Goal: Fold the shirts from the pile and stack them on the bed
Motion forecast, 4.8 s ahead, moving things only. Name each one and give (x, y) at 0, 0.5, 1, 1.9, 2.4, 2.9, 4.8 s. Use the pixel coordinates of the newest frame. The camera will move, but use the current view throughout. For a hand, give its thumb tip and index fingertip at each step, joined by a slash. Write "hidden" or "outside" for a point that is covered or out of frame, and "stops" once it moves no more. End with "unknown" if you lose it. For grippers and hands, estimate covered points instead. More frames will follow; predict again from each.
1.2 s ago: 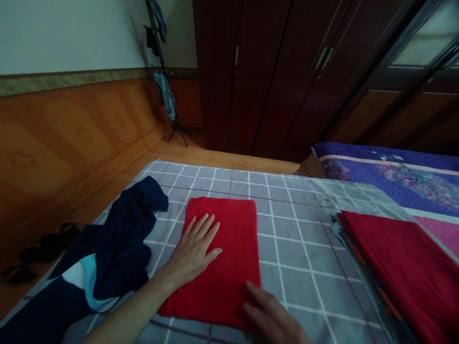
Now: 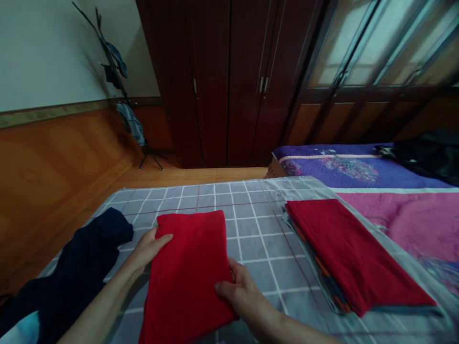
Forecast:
folded red shirt: (189, 271) (299, 259) (369, 253) (371, 251) (368, 251) (276, 209) (276, 209)
left hand: (177, 234)/(176, 229) (251, 215)/(245, 207) (327, 224)/(314, 215) (348, 248)/(337, 244) (367, 281)/(342, 257) (332, 255)/(319, 229) (324, 234)/(309, 207)
right hand: (217, 291)/(206, 264) (346, 274)/(312, 237) (406, 267)/(387, 255) (410, 264)/(404, 261) (400, 271)/(394, 271) unknown

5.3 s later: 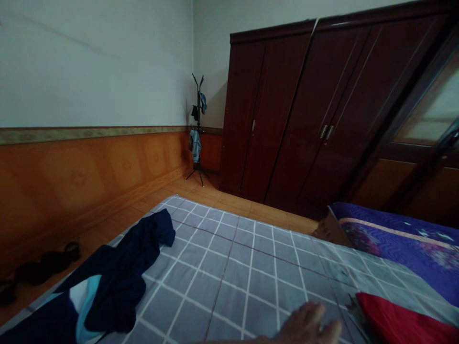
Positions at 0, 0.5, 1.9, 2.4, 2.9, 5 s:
navy polo shirt with light blue and white trim: (111, 277) (111, 277) (247, 269) (242, 284) (227, 291) (241, 306)
left hand: outside/(331, 321) (178, 248)/(174, 228) (279, 291)/(283, 269) (182, 287)/(182, 285) (184, 271)/(182, 271) outside

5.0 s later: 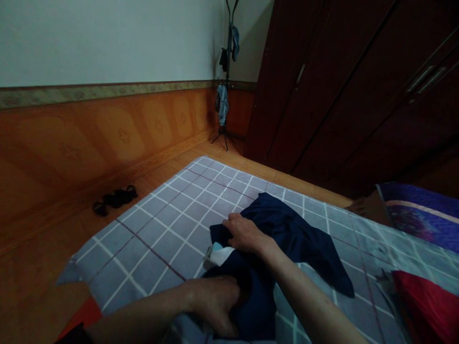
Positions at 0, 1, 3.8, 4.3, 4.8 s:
navy polo shirt with light blue and white trim: (269, 253) (263, 266) (417, 60) (275, 270) (271, 269)
left hand: (234, 338)/(225, 323) (234, 282)/(253, 290) outside (199, 277)/(199, 284) (223, 232)/(223, 236)
right hand: (232, 236)/(223, 229) (289, 265)/(281, 248) unknown

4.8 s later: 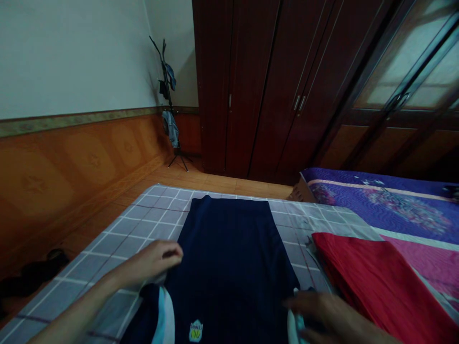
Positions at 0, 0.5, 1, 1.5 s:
navy polo shirt with light blue and white trim: (229, 277) (228, 265) (230, 255) (231, 254)
left hand: (178, 262)/(180, 265) (197, 208)/(194, 210) (194, 205)/(191, 202) (195, 196)/(195, 195)

